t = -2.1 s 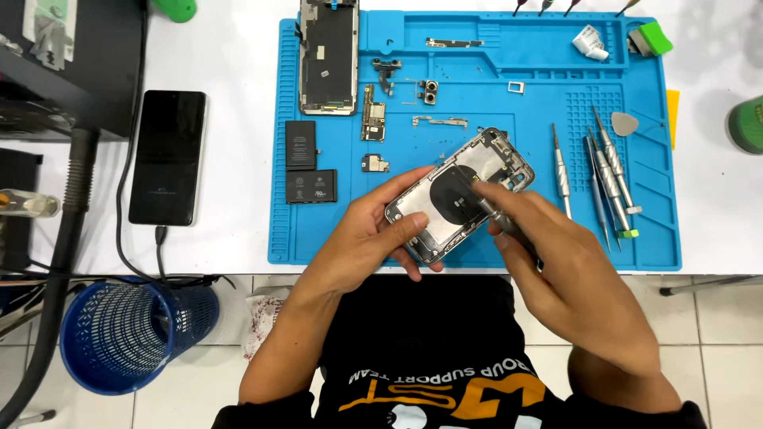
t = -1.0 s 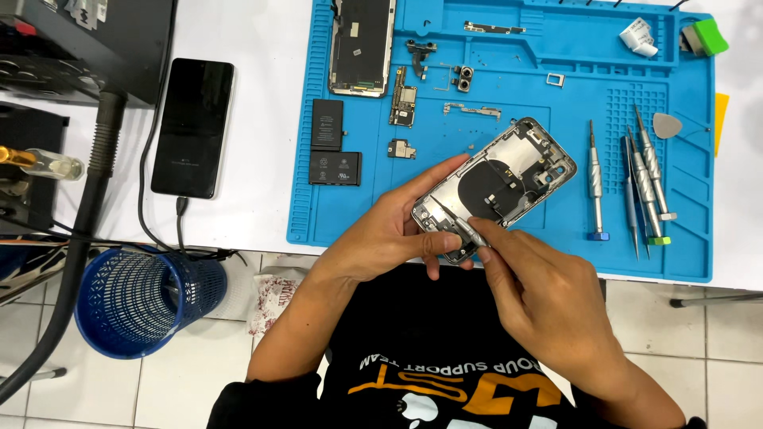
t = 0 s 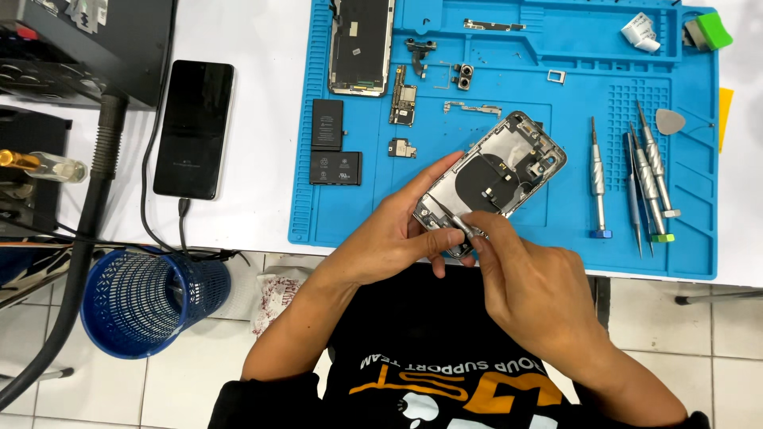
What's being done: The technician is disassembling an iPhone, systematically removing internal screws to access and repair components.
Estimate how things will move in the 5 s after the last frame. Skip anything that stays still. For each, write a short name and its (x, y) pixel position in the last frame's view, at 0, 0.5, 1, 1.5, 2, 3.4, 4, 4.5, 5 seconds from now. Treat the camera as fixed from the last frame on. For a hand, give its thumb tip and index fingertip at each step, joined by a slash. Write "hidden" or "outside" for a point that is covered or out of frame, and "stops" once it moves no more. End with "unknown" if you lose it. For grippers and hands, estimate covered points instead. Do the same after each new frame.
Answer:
open iPhone rear housing: (490, 186) (486, 181) (487, 179) (485, 174) (484, 174) (386, 132) (411, 153) (452, 155) (473, 181)
silver precision screwdriver: (469, 232) (470, 230) (473, 232) (475, 235) (470, 230) (502, 224) (544, 224) (592, 225) (477, 222)
left hand: (464, 235)/(465, 151) (462, 229)/(462, 147) (462, 229)/(460, 144) (457, 224)/(456, 140) (456, 223)/(454, 141) (365, 183)/(342, 107) (381, 191)/(373, 121) (427, 218)/(414, 127) (446, 234)/(441, 147)
right hand: (479, 247)/(473, 216) (475, 240)/(465, 216) (480, 238)/(465, 213) (470, 246)/(465, 203) (478, 241)/(466, 211) (507, 238)/(497, 209) (489, 241)/(463, 187) (593, 238)/(589, 189) (490, 243)/(478, 207)

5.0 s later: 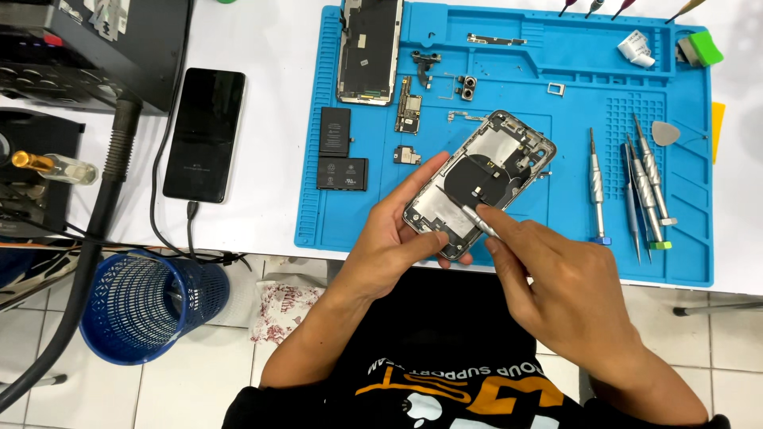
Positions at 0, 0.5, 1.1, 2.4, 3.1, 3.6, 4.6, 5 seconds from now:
open iPhone rear housing: (479, 185) (480, 185) (478, 190) (480, 194) (481, 194) (480, 194) (453, 180) (399, 149)
silver precision screwdriver: (483, 224) (479, 222) (472, 224) (476, 229) (483, 234) (480, 233) (503, 239) (509, 234)
left hand: (453, 236)/(447, 152) (452, 235)/(449, 154) (448, 240)/(452, 156) (451, 244)/(455, 160) (454, 244)/(456, 159) (452, 243)/(454, 158) (436, 214)/(420, 151) (382, 191)/(356, 128)
right hand: (495, 245)/(483, 210) (493, 240)/(479, 207) (482, 242)/(470, 207) (489, 242)/(481, 217) (480, 249)/(474, 214) (479, 245)/(476, 215) (498, 251)/(493, 217) (509, 244)/(504, 222)

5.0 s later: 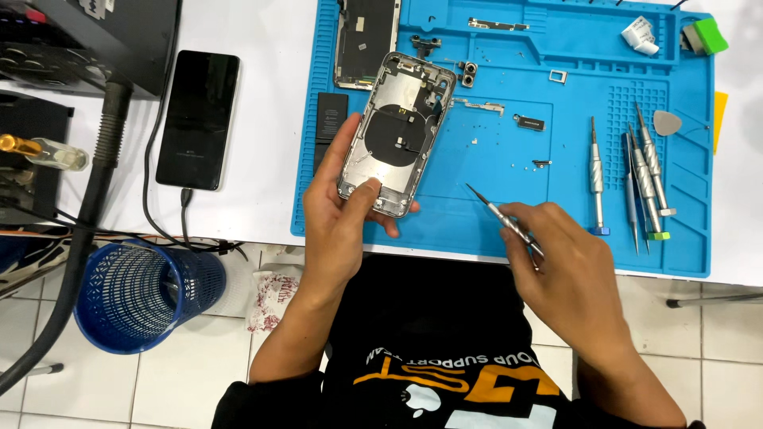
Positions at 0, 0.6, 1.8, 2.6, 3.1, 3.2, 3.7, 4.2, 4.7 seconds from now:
open iPhone rear housing: (397, 135) (406, 142) (467, 189) (363, 132) (377, 140) (380, 143) (449, 179) (472, 193) (475, 196)
silver precision screwdriver: (508, 223) hidden (450, 206) (481, 166) (469, 175) (472, 172) (559, 224) (481, 220) (483, 219)
left hand: (380, 177)/(353, 113) (384, 183)/(361, 118) (434, 242)/(442, 156) (341, 200)/(324, 108) (348, 206)/(335, 115) (351, 208)/(340, 115) (396, 184)/(412, 138) (421, 193)/(440, 151) (423, 198)/(443, 154)
right hand: (508, 233)/(503, 211) (499, 239)/(471, 186) (457, 200)/(435, 198) (472, 173)/(464, 171) (475, 176)/(457, 175) (478, 173)/(460, 172) (570, 258)/(556, 197) (491, 240)/(491, 209) (493, 238)/(493, 209)

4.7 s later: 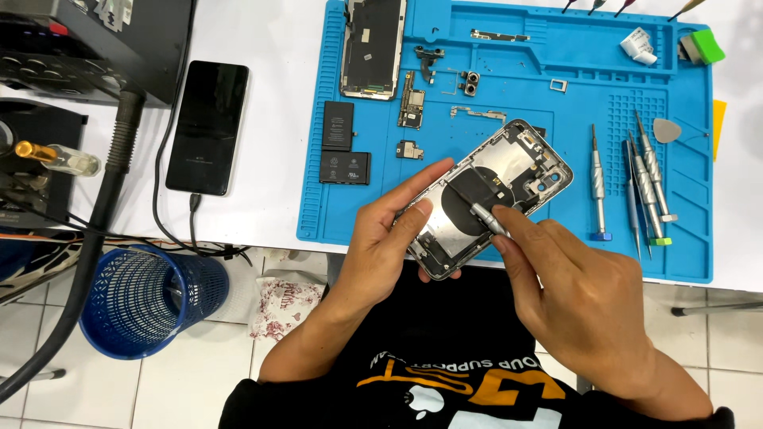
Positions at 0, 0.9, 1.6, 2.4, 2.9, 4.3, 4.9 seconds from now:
right hand: (500, 240)/(500, 211) (504, 251)/(497, 222) (495, 239)/(492, 211) (485, 239)/(484, 221) (477, 241)/(479, 219) (472, 243)/(478, 204) (479, 240)/(479, 206)

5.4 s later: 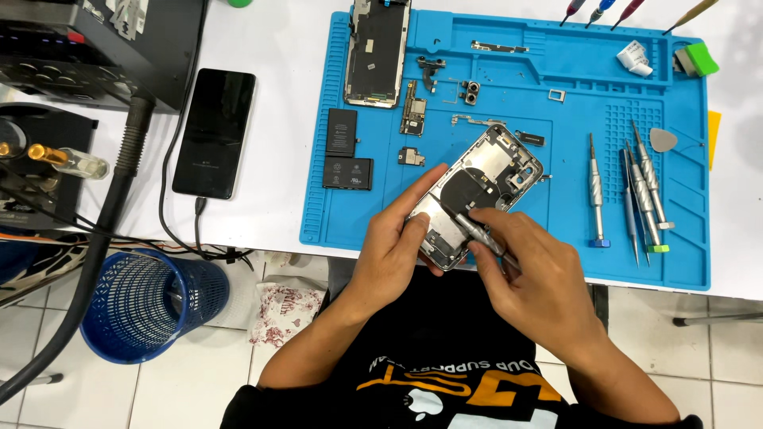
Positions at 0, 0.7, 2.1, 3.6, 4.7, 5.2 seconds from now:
open iPhone rear housing: (471, 197) (469, 195) (426, 161) (468, 203) stops
left hand: (429, 212)/(445, 164) (426, 212)/(443, 164) (385, 194)/(390, 139) (422, 214)/(440, 172) (427, 214)/(445, 176) (426, 217)/(446, 175)
right hand: (475, 247)/(476, 216) (476, 246)/(475, 221) (526, 246)/(501, 201) (489, 240)/(489, 216) (484, 240)/(476, 216) (488, 239)/(485, 216)

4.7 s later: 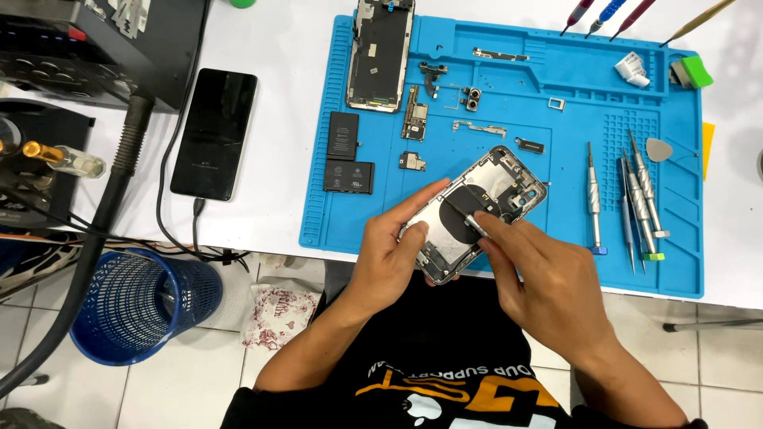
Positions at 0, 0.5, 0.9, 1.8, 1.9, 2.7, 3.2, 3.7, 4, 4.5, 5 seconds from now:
open iPhone rear housing: (470, 214) (471, 212) (470, 213) (471, 212) (471, 212) (473, 211) (472, 210) (441, 180) stops
silver precision screwdriver: (480, 228) (492, 235) (491, 235) (488, 233) (491, 235) (488, 233) (490, 234) (564, 244) (533, 236) (533, 243) (533, 249)
left hand: (429, 217)/(447, 180) (428, 220)/(448, 179) (425, 222)/(446, 180) (425, 222)/(446, 178) (425, 223)/(446, 178) (426, 221)/(447, 177) (425, 221)/(447, 177) (403, 203)/(409, 160) (397, 203)/(404, 154) stops
right hand: (484, 244)/(477, 220) (489, 244)/(486, 220) (483, 245)/(483, 222) (492, 243)/(487, 219) (484, 247)/(487, 221) (491, 242)/(485, 222) (489, 245)/(486, 224) (564, 248)/(562, 235) (531, 243)/(526, 228) (524, 252)/(500, 207) (531, 263)/(501, 206)

